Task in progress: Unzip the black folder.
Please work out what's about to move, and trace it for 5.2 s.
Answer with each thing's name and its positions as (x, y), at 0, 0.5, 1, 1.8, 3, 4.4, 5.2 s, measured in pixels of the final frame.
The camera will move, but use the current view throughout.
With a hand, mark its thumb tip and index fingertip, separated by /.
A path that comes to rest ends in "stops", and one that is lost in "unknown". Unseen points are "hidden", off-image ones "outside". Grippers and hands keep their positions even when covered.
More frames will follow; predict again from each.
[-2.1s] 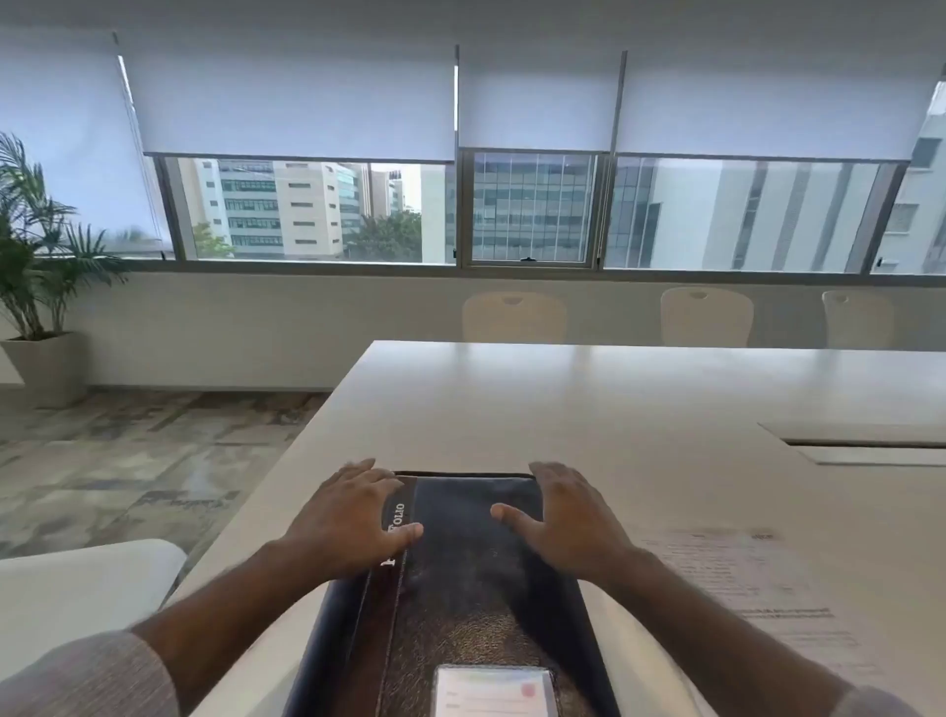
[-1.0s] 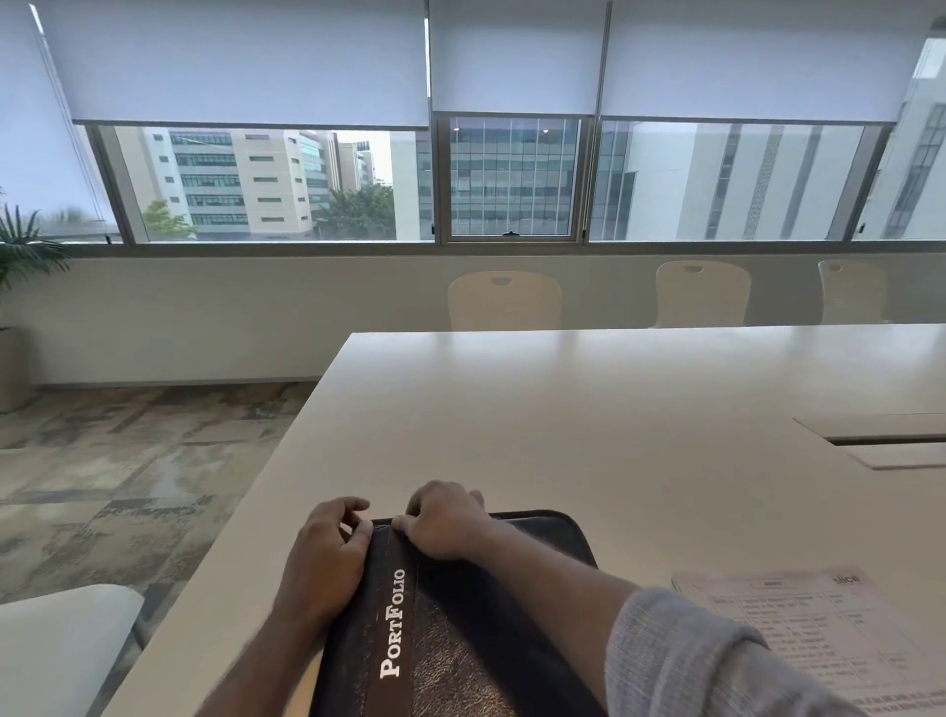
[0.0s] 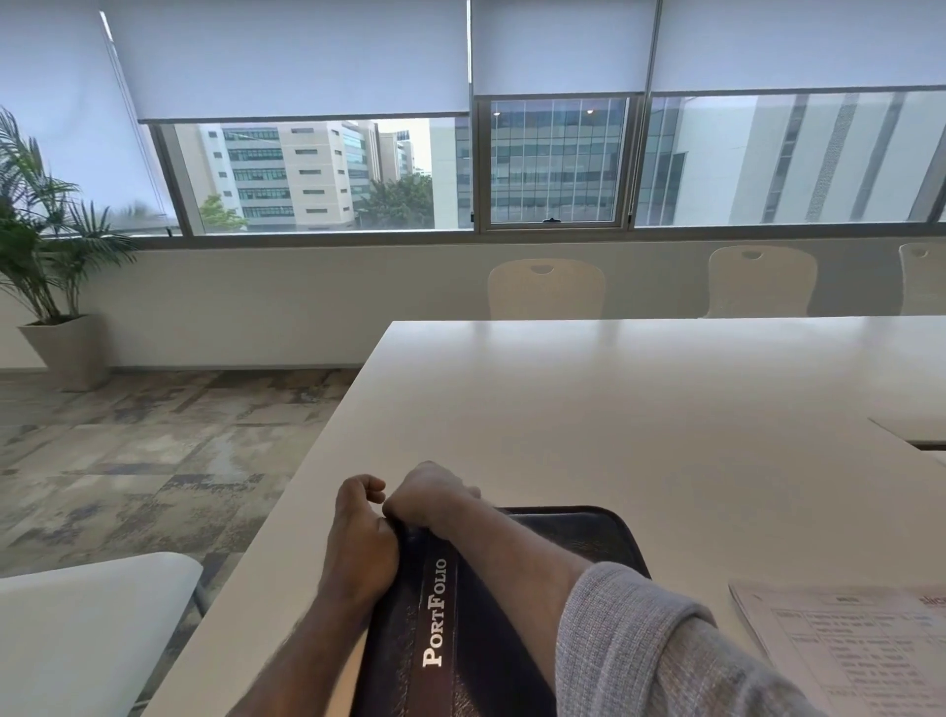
black zippered portfolio folder: (510, 650) (510, 654) (517, 652) (522, 657) (526, 665) (527, 663) (535, 661)
left hand: (377, 526)/(384, 485) (388, 509)/(385, 486) (412, 498)/(420, 504) (414, 500)/(413, 515) (418, 491)/(416, 523) (434, 494)/(419, 525) (440, 499)/(421, 523)
right hand: (400, 511)/(410, 502) (405, 501)/(405, 499) (432, 500)/(431, 497) (439, 499)/(444, 496) (435, 505)/(441, 504) (582, 495)/(593, 516) (634, 518)/(658, 533)

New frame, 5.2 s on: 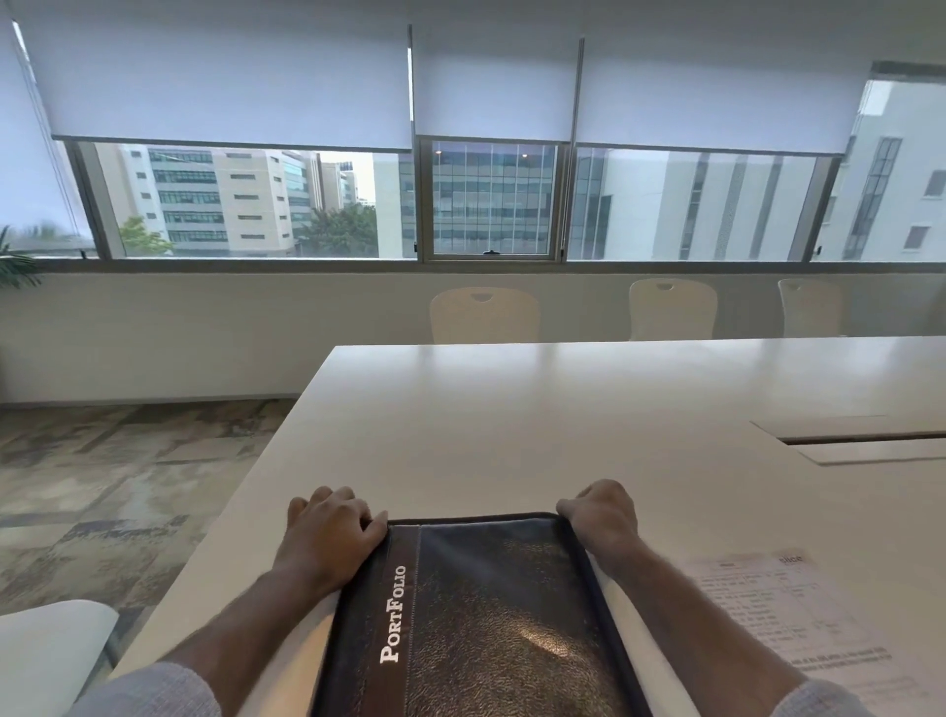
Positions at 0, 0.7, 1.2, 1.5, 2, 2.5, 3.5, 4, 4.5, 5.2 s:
black zippered portfolio folder: (473, 650) (476, 644) (474, 642) (475, 641) (471, 641) (478, 652) (486, 713) outside outside outside
left hand: (382, 507)/(364, 532) (546, 521)/(524, 513) (538, 515)/(511, 507) (540, 514)/(511, 509) (533, 509)/(505, 505) (533, 514)/(503, 506) outside/(531, 610) outside/(520, 607) outside/(513, 606) outside/(517, 619)
right hand: (559, 511)/(578, 522) (571, 526)/(566, 532) (582, 540)/(577, 543) (589, 567)/(585, 570) (598, 600)/(592, 599) (628, 662)/(619, 662) outside outside outside outside

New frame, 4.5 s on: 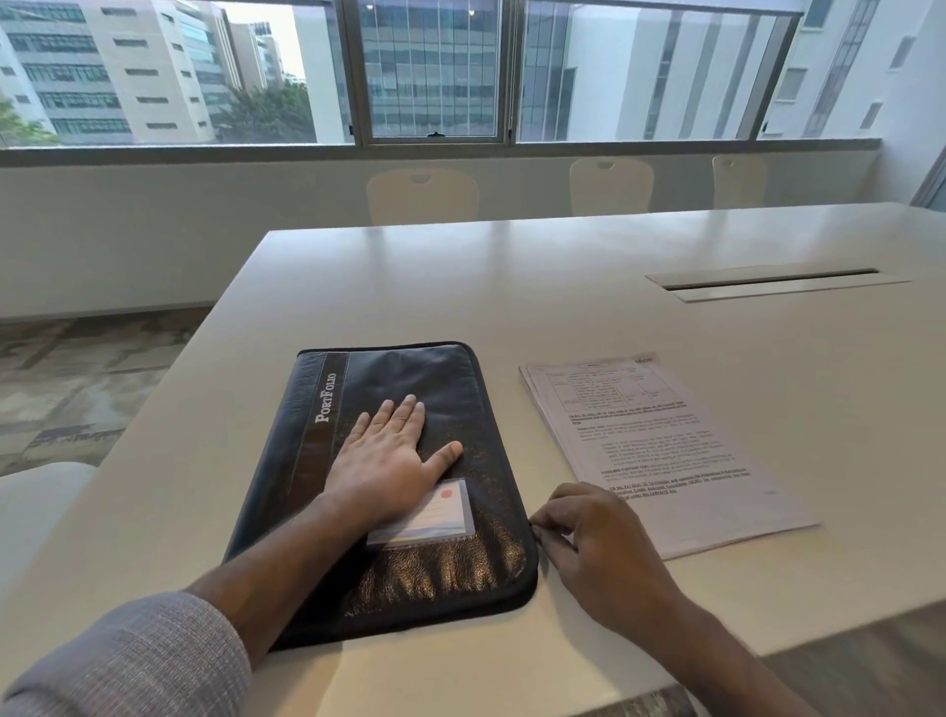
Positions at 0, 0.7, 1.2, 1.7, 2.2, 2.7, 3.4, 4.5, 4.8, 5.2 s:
left hand: (457, 442)/(419, 395) (459, 444)/(421, 401) (415, 610)/(409, 486) (439, 581)/(416, 467) (439, 586)/(423, 500) (426, 584)/(431, 516) (428, 611)/(430, 603) (286, 645)/(267, 670) (259, 667)/(239, 686) (235, 686)/(203, 706)
right hand: (532, 527)/(529, 544) (542, 568)/(536, 578) (548, 524)/(548, 537) (527, 546)/(529, 568) (447, 577)/(461, 605) (419, 588)/(431, 615) (423, 584)/(420, 612) (421, 533)/(438, 464) stops

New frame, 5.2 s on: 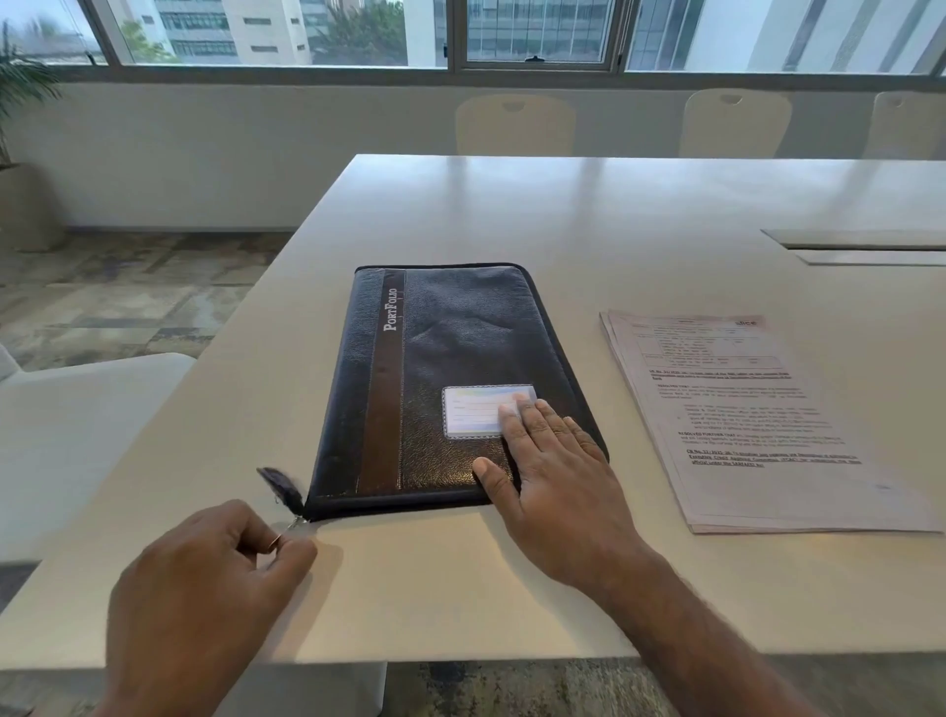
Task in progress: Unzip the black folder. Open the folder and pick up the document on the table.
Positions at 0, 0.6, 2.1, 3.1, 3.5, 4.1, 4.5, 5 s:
black zippered portfolio folder: (449, 370) (449, 370) (475, 383) (388, 379) (374, 390) (367, 396) stops
left hand: (303, 556)/(277, 564) (319, 536)/(278, 505) (454, 333)/(456, 280) (281, 479)/(276, 375) (377, 436)/(348, 333) (333, 432)/(303, 373) (332, 438)/(299, 376) (412, 422)/(370, 366)
right hand: (484, 456)/(506, 394) (482, 457)/(505, 394) (566, 266)/(526, 280) (518, 435)/(565, 373) (519, 438)/(563, 373) (516, 439)/(560, 374) (523, 442)/(564, 376) (647, 393)/(645, 368)

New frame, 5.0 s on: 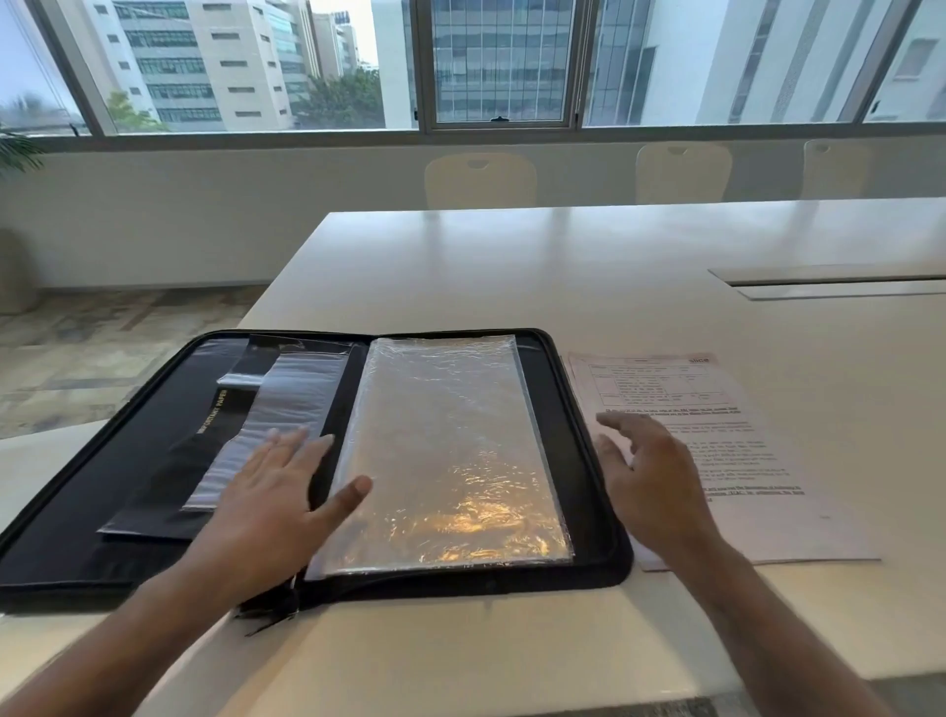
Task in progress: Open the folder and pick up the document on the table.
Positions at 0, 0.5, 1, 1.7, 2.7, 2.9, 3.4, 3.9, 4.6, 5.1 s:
stack of printed white papers: (695, 446) (695, 446) (704, 452) (712, 448) (714, 449) (715, 450) (722, 454) (717, 454) (732, 456) (731, 357)
left hand: (366, 478)/(330, 422) (637, 464)/(601, 403) (668, 477)/(629, 454) (676, 479)/(634, 450) (674, 480)/(642, 450) (675, 480)/(643, 450) (674, 477)/(636, 452) (674, 480)/(634, 452) (674, 482)/(632, 452) (637, 366)/(560, 362)
right hand: (596, 435)/(594, 411) (711, 445)/(739, 427) (720, 440)/(779, 435) (724, 433)/(780, 419) (724, 408)/(752, 418) (720, 409)/(751, 423) (732, 410)/(747, 418) (712, 420)/(736, 429) (757, 436)/(749, 423) (762, 307)/(754, 279)

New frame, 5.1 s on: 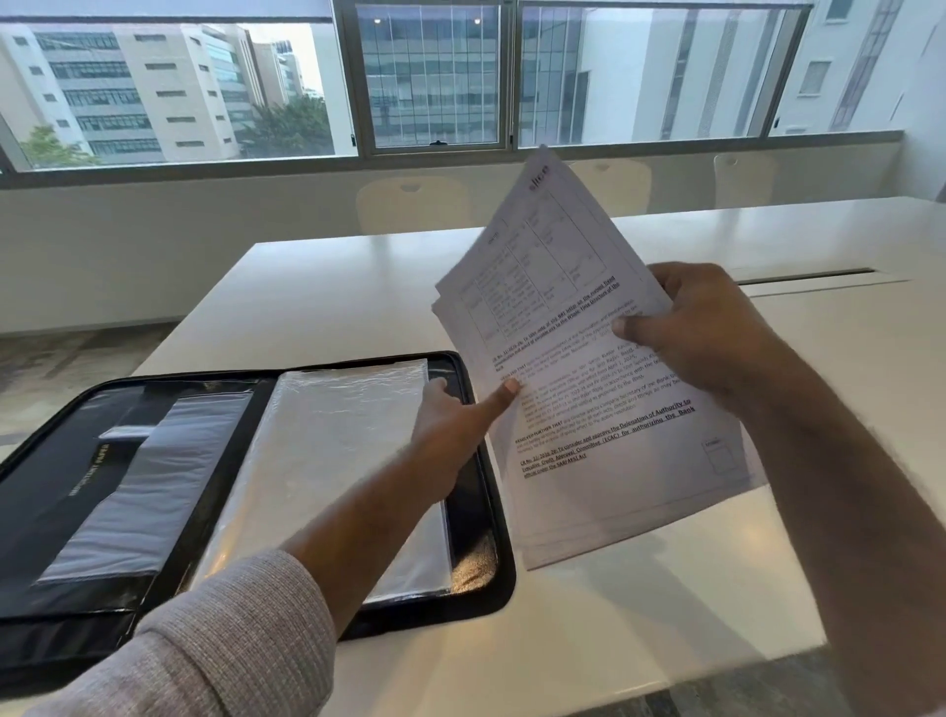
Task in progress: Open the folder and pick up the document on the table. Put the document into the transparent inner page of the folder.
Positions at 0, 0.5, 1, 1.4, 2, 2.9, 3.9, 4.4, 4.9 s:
stack of printed white papers: (584, 370) (516, 319) (392, 271) (353, 318) (348, 319) (380, 308) (396, 294) (395, 258) (410, 243)
left hand: (518, 382)/(458, 382) (461, 341)/(467, 324) (328, 305)/(331, 292) (304, 357)/(308, 345) (310, 289)/(325, 286) (306, 341)/(312, 339) (322, 364)/(323, 369) (320, 370)/(316, 361) (324, 360)/(320, 366)
right hand: (610, 320)/(601, 294) (567, 296)/(562, 272) (444, 325)/(434, 287) (397, 323)/(406, 290) (329, 282)/(348, 298) (385, 291)/(378, 290) (404, 286)/(396, 281) (397, 263)/(392, 259) (408, 255)/(402, 257)

